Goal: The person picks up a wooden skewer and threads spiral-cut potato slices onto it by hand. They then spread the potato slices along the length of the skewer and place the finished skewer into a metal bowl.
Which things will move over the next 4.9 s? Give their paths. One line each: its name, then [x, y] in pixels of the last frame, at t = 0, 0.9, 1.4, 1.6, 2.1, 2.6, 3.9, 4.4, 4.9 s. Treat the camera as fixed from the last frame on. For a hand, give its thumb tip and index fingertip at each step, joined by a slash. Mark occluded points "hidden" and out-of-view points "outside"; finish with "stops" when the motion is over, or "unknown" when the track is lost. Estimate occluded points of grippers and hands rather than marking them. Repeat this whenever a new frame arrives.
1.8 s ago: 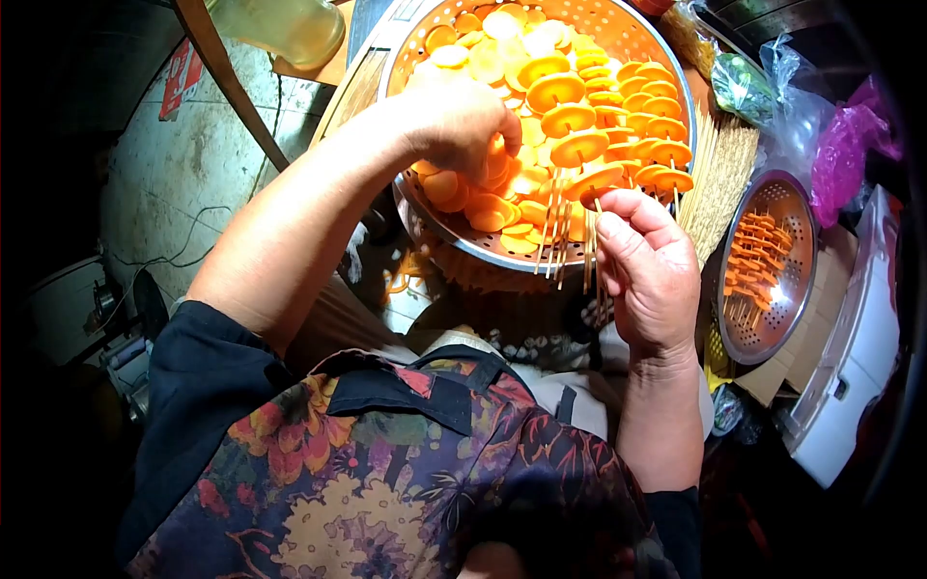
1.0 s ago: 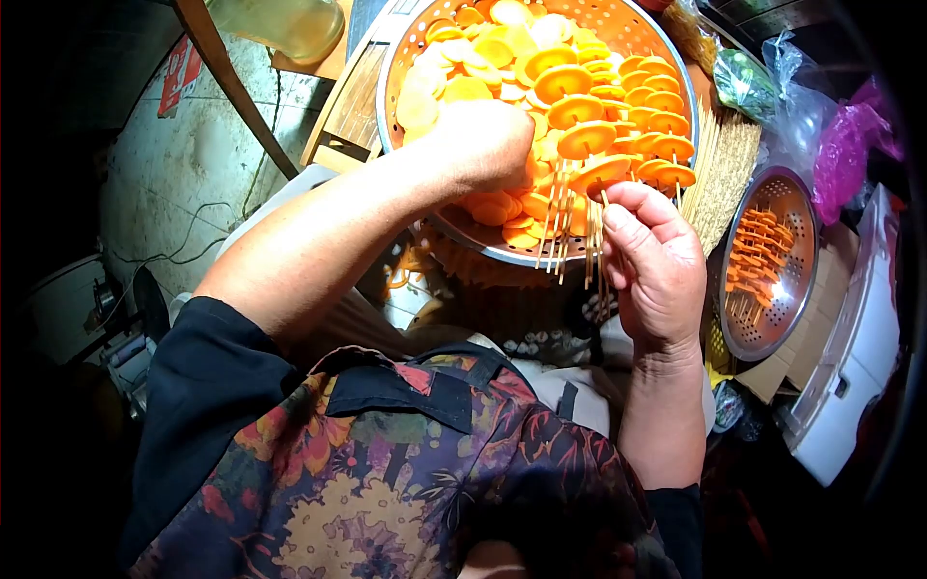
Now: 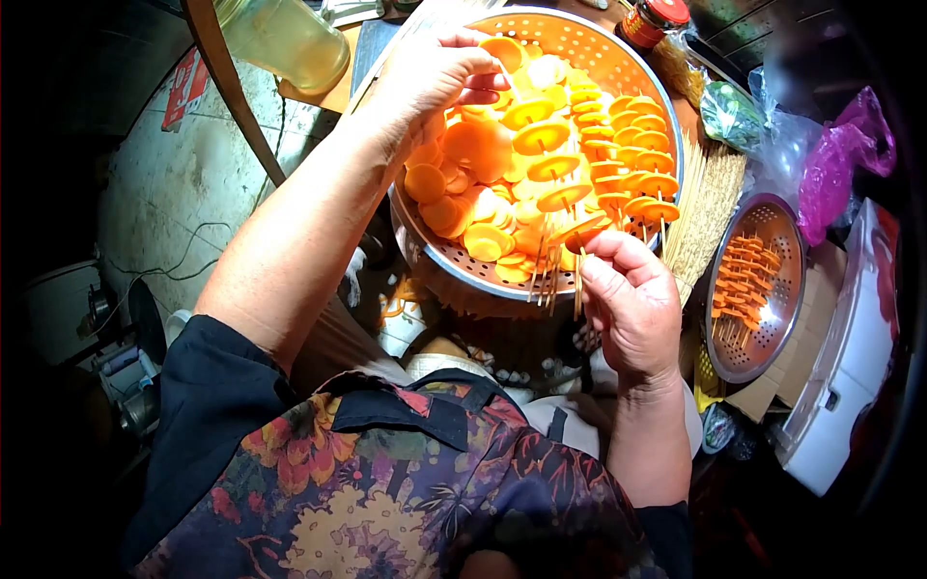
wooden skewer with orange slices: [555, 169] [565, 163] [580, 162] [578, 165] [575, 164] [572, 161] [581, 202] [540, 218] [524, 199]
round orange slice: [501, 55] [542, 83] [554, 99] [552, 101] [549, 102] [544, 98] [553, 127] [500, 128] [482, 121]
round orange slice: hidden hidden hidden hidden hidden hidden hidden [470, 70] [456, 55]
left hand: [498, 59]/[493, 51] [537, 77]/[537, 79] [488, 241]/[496, 220] [492, 242]/[498, 223] [491, 161]/[488, 145] [513, 236]/[519, 209] [484, 172]/[484, 163] [463, 70]/[455, 63] [445, 68]/[440, 55]
right hand: [589, 261]/[583, 251] [594, 252]/[589, 241] [610, 249]/[605, 234] [605, 251]/[600, 236] [604, 251]/[598, 236] [604, 248]/[596, 232] [606, 292]/[592, 268] [583, 325]/[569, 306] [569, 320]/[557, 301]

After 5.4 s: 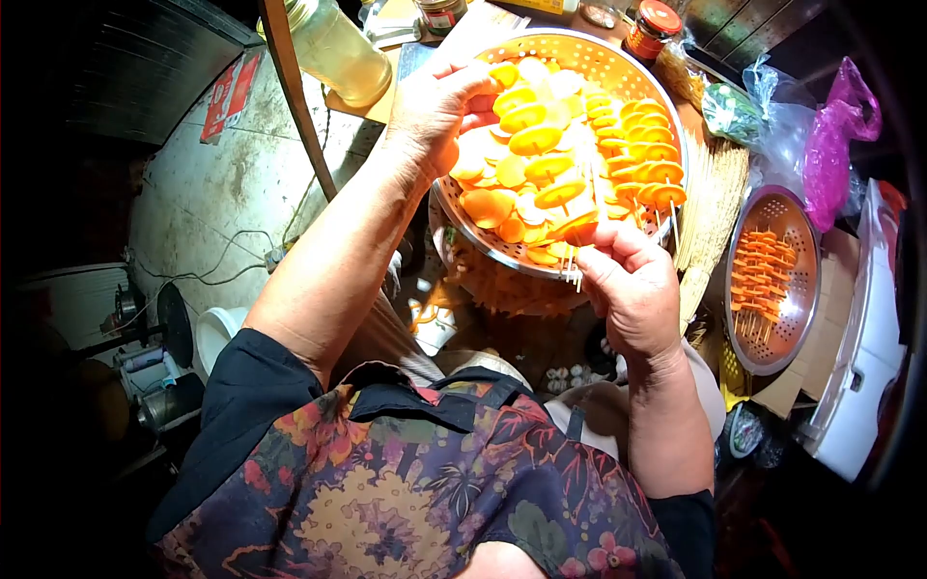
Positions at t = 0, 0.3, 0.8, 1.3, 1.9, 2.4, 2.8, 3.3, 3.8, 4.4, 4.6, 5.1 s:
wooden skewer with orange slices: [546, 161] [548, 154] [551, 145] [550, 144] [551, 127] [547, 132] [577, 129] [604, 128] [605, 131] [595, 135] [584, 138] [579, 138]
round orange slice: [516, 100] [520, 88] [526, 80] [526, 78] [526, 71] [520, 75] [551, 75] [581, 74] [581, 78] [568, 80] [555, 84] [547, 84]
round orange slice: [503, 74] [510, 75] [518, 68] [521, 63] [520, 57] [520, 63] [542, 63] [575, 60] [574, 66] [560, 67] [546, 70] [539, 71]
left hand: [488, 74]/[484, 76] [504, 76]/[503, 73] [513, 70]/[511, 67] [510, 65]/[513, 63] [503, 67]/[511, 59] [505, 71]/[509, 60] [505, 58]/[505, 49] [504, 77]/[508, 62] [522, 116]/[521, 106] [526, 126]/[524, 125] [524, 133]/[521, 129] [520, 148]/[526, 137]
right hand: [584, 256]/[577, 243] [586, 243]/[578, 233] [587, 233]/[577, 224] [579, 228]/[573, 219] [581, 218]/[576, 202] [575, 219]/[571, 205] [601, 212]/[597, 200] [625, 207]/[626, 195] [627, 211]/[627, 197] [622, 225]/[621, 210] [614, 225]/[613, 210] [609, 227]/[609, 211]

